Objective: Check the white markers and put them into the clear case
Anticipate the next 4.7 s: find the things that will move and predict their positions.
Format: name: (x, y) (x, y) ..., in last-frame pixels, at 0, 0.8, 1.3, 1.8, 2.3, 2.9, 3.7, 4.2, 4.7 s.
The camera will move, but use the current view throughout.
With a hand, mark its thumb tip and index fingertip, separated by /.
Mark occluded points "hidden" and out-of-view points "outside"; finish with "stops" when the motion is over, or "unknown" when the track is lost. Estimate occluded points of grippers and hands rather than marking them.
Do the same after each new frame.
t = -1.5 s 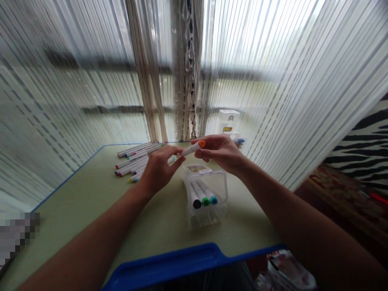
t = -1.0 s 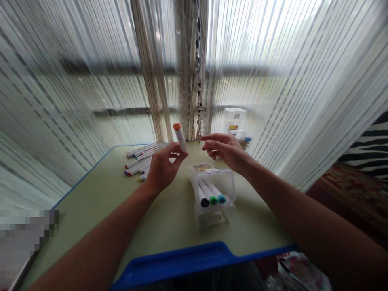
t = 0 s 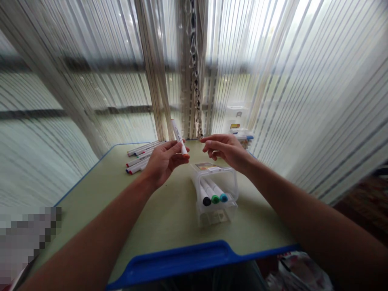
white marker with orange ends: (179, 138) (182, 140) (185, 141) (176, 138) (175, 140) (181, 141) (191, 136) (195, 144) (219, 129)
left hand: (182, 144)/(186, 143) (193, 155)/(187, 150) (193, 156)/(188, 151) (184, 143)/(184, 145) (193, 151)/(188, 146) (187, 144)/(185, 140) (173, 135)/(171, 134) (185, 141)/(184, 134) (183, 140)/(182, 133)
right hand: (205, 143)/(201, 143) (200, 149)/(198, 147) (199, 150)/(198, 147) (199, 150)/(197, 148) (197, 156)/(195, 150) (202, 147)/(201, 143) (211, 134)/(210, 131) (200, 152)/(200, 147) (210, 133)/(219, 112)

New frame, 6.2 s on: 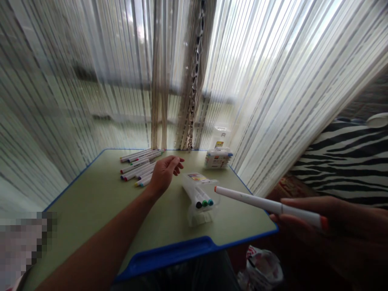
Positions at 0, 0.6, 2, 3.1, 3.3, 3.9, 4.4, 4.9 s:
white marker with orange ends: (262, 204) (227, 207) (210, 194) stops
white marker with light blue ends: (149, 179) (149, 179) (149, 179) (149, 179) (151, 178) (158, 175) (167, 175) (184, 167)
left hand: (181, 158)/(184, 163) (183, 162)/(186, 167) (185, 166)/(186, 169) (185, 165)/(186, 169) (178, 161)/(180, 164) (165, 173)/(166, 172) (174, 172)/(172, 174) (186, 168)/(186, 165)
right hand: (279, 216)/(278, 208) (237, 219)/(239, 215) (214, 207)/(220, 205) (227, 201)/(223, 196) (225, 166)/(222, 165) (199, 157)/(199, 162) (200, 157)/(200, 163) (198, 156)/(196, 159)

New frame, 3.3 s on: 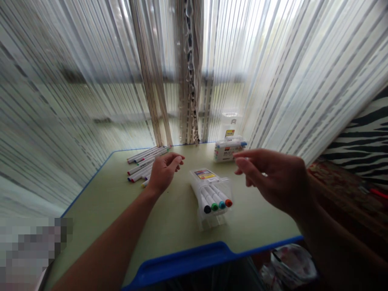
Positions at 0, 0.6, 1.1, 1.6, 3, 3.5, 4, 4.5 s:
white marker with light blue ends: (157, 178) (163, 174) (173, 174) (188, 164) (194, 154) (193, 155) stops
left hand: (182, 157)/(185, 160) (172, 171)/(172, 169) (181, 169)/(179, 171) (192, 165)/(192, 161) (183, 157)/(184, 153) (186, 156)/(185, 154) (182, 155)/(184, 153) (186, 156)/(184, 156)
right hand: (236, 160)/(233, 159) (206, 151)/(207, 156) (206, 151)/(208, 158) (203, 150)/(202, 153) (206, 151)/(207, 148) (204, 154)/(205, 149) (205, 151)/(206, 150) (205, 152)/(207, 152)

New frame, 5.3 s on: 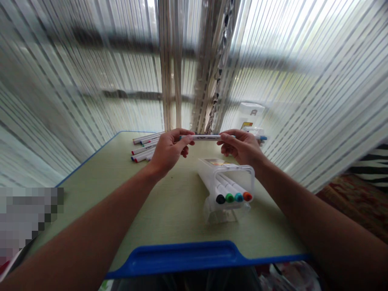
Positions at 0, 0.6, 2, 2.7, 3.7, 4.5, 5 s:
left hand: (195, 138)/(195, 137) (189, 135)/(194, 135) (197, 139)/(195, 136) (192, 135)/(193, 133) (182, 129)/(191, 131) (196, 135)/(194, 135) (200, 140)/(195, 140)
right hand: (221, 136)/(222, 138) (223, 133)/(222, 136) (218, 140)/(218, 135) (221, 134)/(220, 134) (231, 130)/(220, 130) (222, 133)/(219, 136) (217, 139)/(218, 140)

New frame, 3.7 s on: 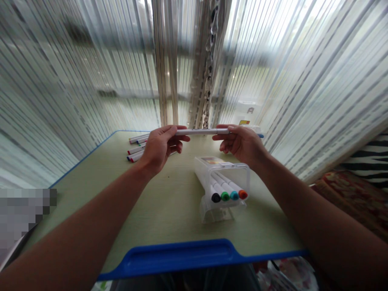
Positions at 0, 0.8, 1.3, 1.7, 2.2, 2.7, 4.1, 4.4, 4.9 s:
left hand: (178, 128)/(187, 129) (192, 134)/(190, 134) (197, 139)/(191, 139) (193, 135)/(191, 135) (183, 129)/(188, 131) (183, 130)/(188, 131) (192, 137)/(191, 138) (188, 135)/(190, 137) (181, 132)/(188, 134)
right hand: (227, 129)/(217, 128) (219, 131)/(216, 135) (214, 137)/(215, 138) (218, 132)/(216, 134) (224, 128)/(217, 129) (225, 128)/(218, 129) (216, 135)/(217, 136) (218, 132)/(217, 133) (224, 130)/(217, 131)

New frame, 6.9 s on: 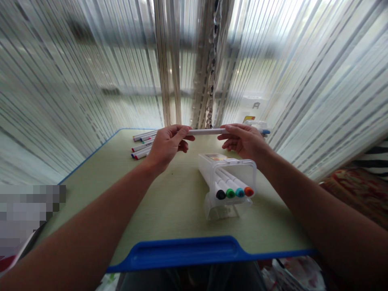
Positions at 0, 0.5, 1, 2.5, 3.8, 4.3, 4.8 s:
left hand: (190, 128)/(193, 132) (183, 127)/(191, 130) (186, 129)/(192, 131) (196, 133)/(193, 136) (189, 130)/(192, 131) (199, 136)/(194, 138) (198, 136)/(194, 138)

